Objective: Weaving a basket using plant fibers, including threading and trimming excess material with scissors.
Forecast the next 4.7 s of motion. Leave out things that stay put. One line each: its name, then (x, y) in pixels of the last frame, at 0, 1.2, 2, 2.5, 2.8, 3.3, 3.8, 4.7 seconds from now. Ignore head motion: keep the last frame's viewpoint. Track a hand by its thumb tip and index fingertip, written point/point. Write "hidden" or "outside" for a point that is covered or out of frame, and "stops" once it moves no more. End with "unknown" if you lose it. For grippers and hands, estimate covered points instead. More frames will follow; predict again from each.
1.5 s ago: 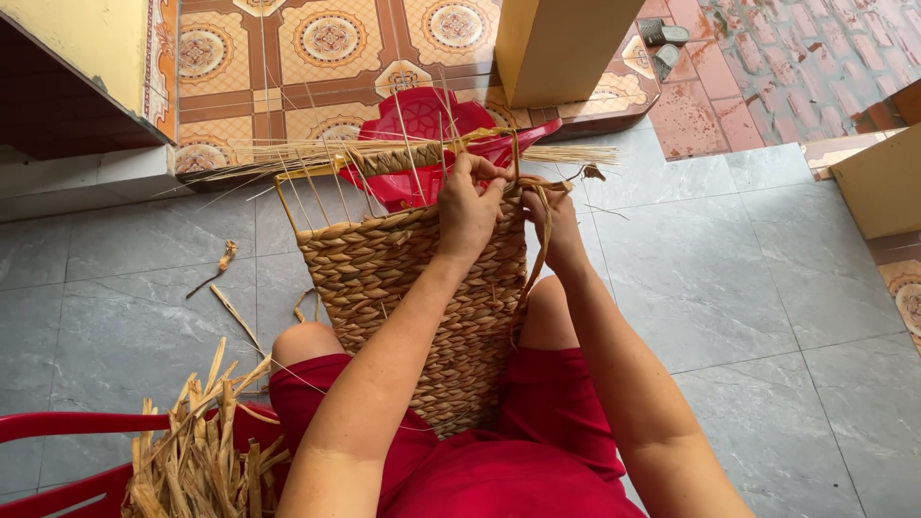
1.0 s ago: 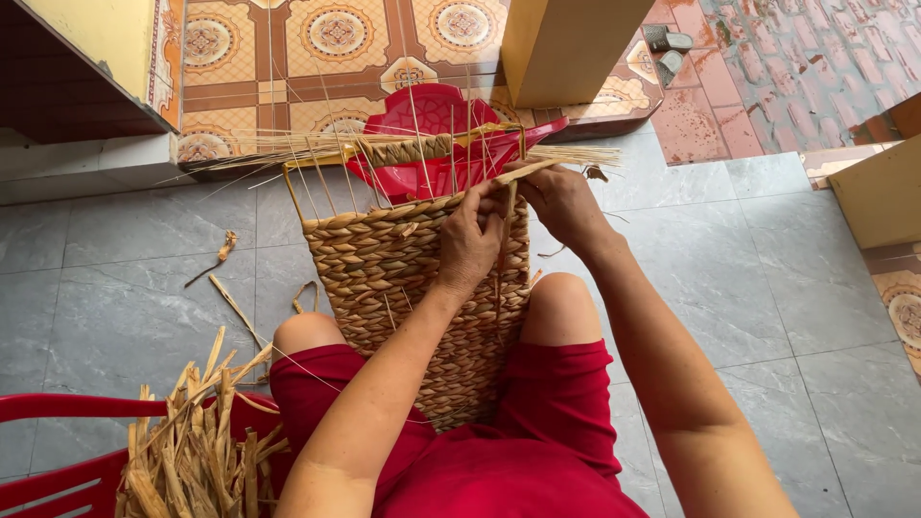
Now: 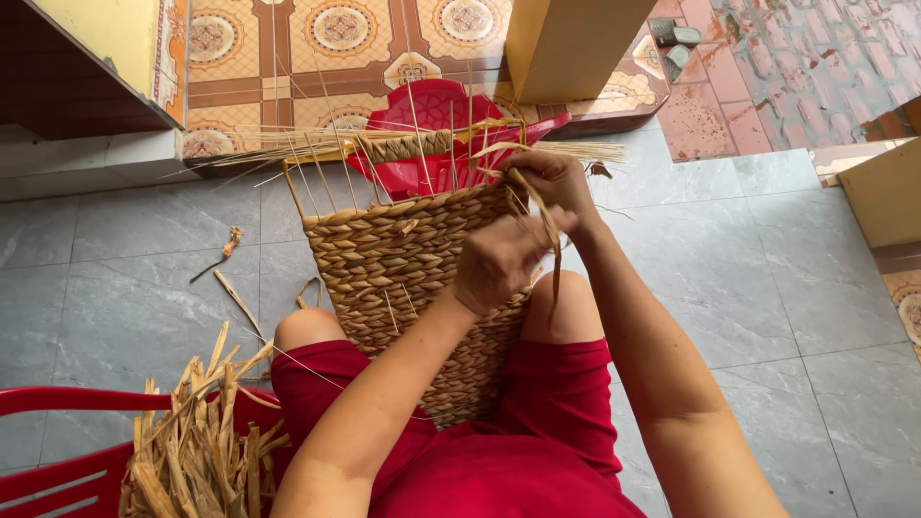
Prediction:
woven basket panel on wire frame: (422, 270) (422, 273) (439, 266) (431, 250) (431, 256) (407, 269) (404, 267) (417, 264)
metal scissors: hidden hidden hidden hidden hidden (602, 201) (452, 250) (472, 254)
left hand: (555, 242)/(571, 221) (473, 200)/(459, 203) (374, 270)/(365, 274) (361, 251)/(354, 258) (361, 255)/(353, 265) (352, 284)/(340, 288) (388, 313)/(378, 313) (276, 203)/(307, 200)
right hand: (509, 172)/(502, 164) (508, 166)/(513, 163) (459, 187)/(453, 175) (479, 205)/(475, 198) (502, 230)/(499, 225) (591, 205)/(593, 198) (478, 282)/(463, 241) (488, 289)/(481, 244)

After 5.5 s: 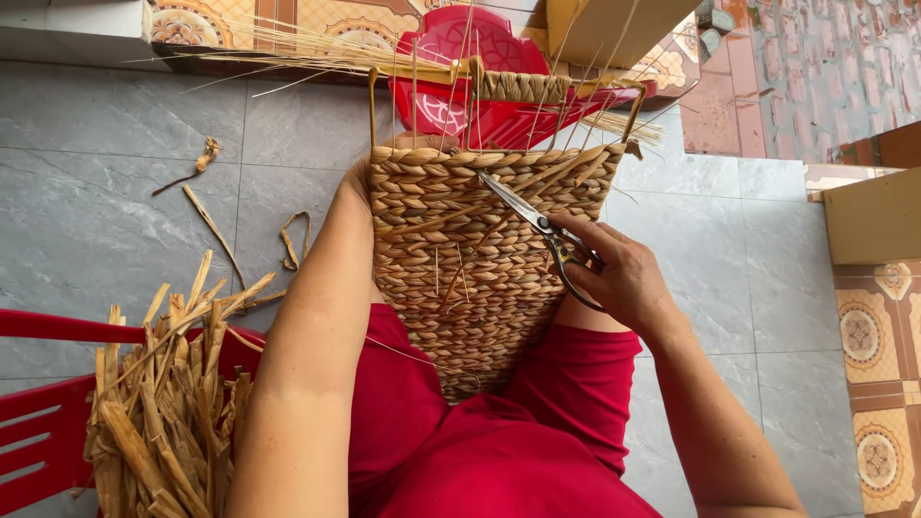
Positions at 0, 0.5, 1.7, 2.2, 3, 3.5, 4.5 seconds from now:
woven basket panel on wire frame: (486, 226) (485, 228) (489, 228) (489, 229) (506, 225) (507, 224) (500, 222)
metal scissors: (543, 224) (551, 233) (526, 219) (533, 235) (543, 187) (574, 198) (583, 181)
left hand: (411, 135)/(440, 134) (420, 142)/(446, 138) (436, 143)/(461, 146) (447, 145)/(462, 151) (501, 124)/(487, 96) (490, 46)/(479, 63) (553, 76)/(539, 79)
right hand: (569, 266)/(558, 215) (578, 276)/(564, 223) (540, 262)/(537, 205) (553, 282)/(547, 228) (551, 232)/(558, 180) (579, 248)/(585, 192) (593, 228)/(596, 179)

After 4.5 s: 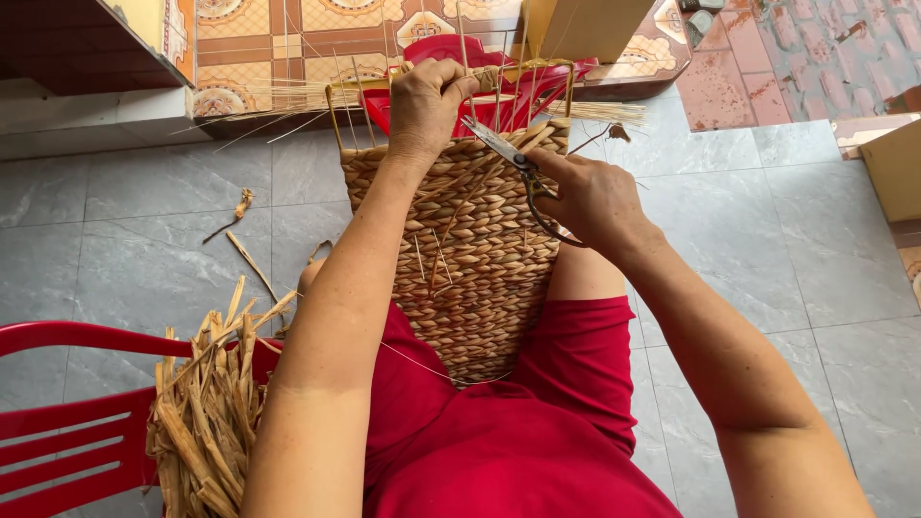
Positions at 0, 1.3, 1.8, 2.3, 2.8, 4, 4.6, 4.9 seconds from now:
metal scissors: (520, 161) (535, 147) (552, 198) (540, 199) (539, 199) (466, 152) (494, 208) (482, 210)
left hand: (477, 76)/(467, 81) (507, 70)/(496, 73) (390, 79)/(389, 82) (415, 113)/(402, 114) (412, 45)/(398, 46) (420, 49)/(410, 57) (392, 160)/(392, 146) (420, 172)/(424, 154)
right hand: (539, 202)/(530, 157) (548, 192)/(547, 144) (538, 233)/(555, 191) (530, 232)/(550, 193) (529, 232)/(546, 193) (487, 187)/(476, 143) (492, 247)/(499, 191) (485, 246)/(486, 196)

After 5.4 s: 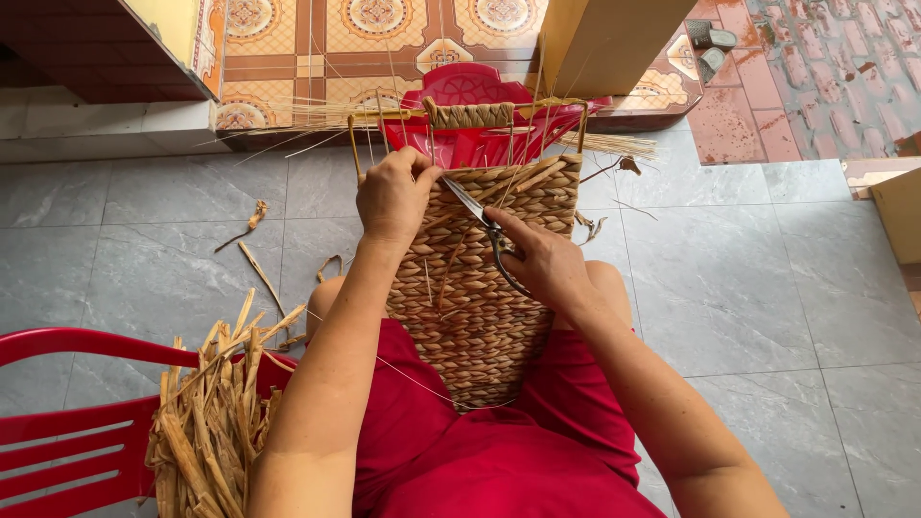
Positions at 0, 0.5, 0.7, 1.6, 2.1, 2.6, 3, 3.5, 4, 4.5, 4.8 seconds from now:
metal scissors: (489, 224) (508, 234) (509, 240) (521, 193) (527, 204) (534, 223) (529, 225) (531, 250) (556, 248) (531, 234) (565, 267)
left hand: (436, 167)/(423, 167) (459, 166)/(461, 158) (479, 159)/(482, 150) (452, 168)/(451, 156) (456, 168)/(457, 159) (481, 163)/(489, 160) (483, 160)/(491, 156) (492, 164)/(487, 166) (492, 166)/(485, 167) (501, 173)/(479, 174) (503, 173)/(472, 164)
right hand: (502, 255)/(490, 210) (506, 264)/(503, 232) (507, 266)/(510, 231) (520, 235)/(529, 185) (538, 241)/(536, 196) (545, 259)/(541, 216) (536, 247)/(525, 232) (527, 275)/(530, 244) (538, 288)/(559, 251) (522, 256)/(528, 227) (552, 278)/(559, 246)

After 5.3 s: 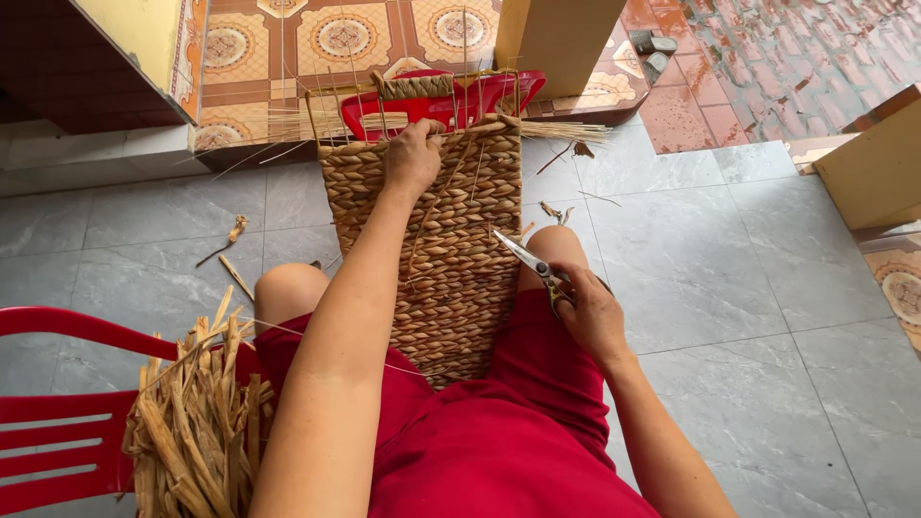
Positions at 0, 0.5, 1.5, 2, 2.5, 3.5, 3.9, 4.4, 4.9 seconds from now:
woven basket panel on wire frame: (427, 216) (423, 219) (414, 193) stops
metal scissors: (543, 269) (556, 174) (466, 160) (473, 155) (472, 159) (466, 98) (508, 122) (481, 49) (485, 38)
long dried fiber strip: hidden hidden hidden hidden (109, 85) (310, 78) (261, 2) (433, 151) (442, 192)
left hand: (440, 139)/(438, 131) (432, 150)/(431, 123) (265, 265)/(271, 275) (232, 301)/(195, 301) (105, 85)/(112, 94) (180, 86)/(186, 76) (112, 94)/(115, 87) (431, 107)/(440, 115) (454, 108)/(472, 115)
right hand: (560, 296)/(555, 263) (560, 204)/(568, 174) (484, 192)/(477, 151) (486, 188)/(479, 147) (486, 191)/(480, 150) (472, 123)/(460, 102) (492, 166)/(499, 122) (448, 99)/(473, 47) (451, 88)/(473, 45)

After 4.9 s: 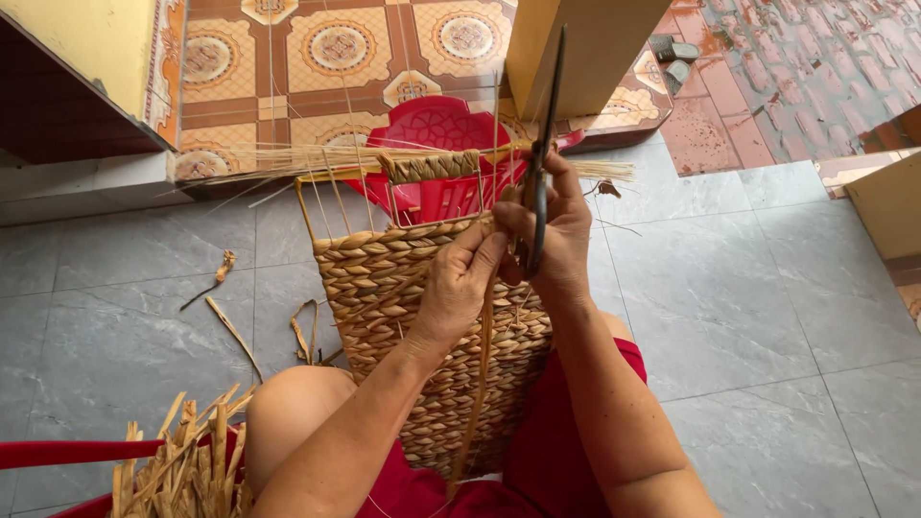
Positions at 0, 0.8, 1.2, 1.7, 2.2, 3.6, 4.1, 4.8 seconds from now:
metal scissors: (540, 151) (569, 121) (560, 127) (576, 119) (485, 183) (429, 261) (423, 255) (591, 274)
long dried fiber strip: (486, 331) (493, 308) (488, 331) (482, 292) (441, 337) (427, 307) (432, 312) (441, 325)
left hand: (502, 234)/(520, 234) (465, 415)/(474, 442) (455, 477)/(461, 508) (416, 427)/(412, 392) (459, 260)/(467, 270) (392, 243)/(402, 247) (400, 246)/(407, 259) (428, 250)/(419, 253)
right hand: (497, 208)/(523, 154) (522, 172)/(555, 122) (514, 184)/(545, 128) (527, 177)/(556, 121) (452, 242)/(472, 176) (424, 313)/(433, 249) (425, 309)/(429, 259) (587, 284)/(584, 270)

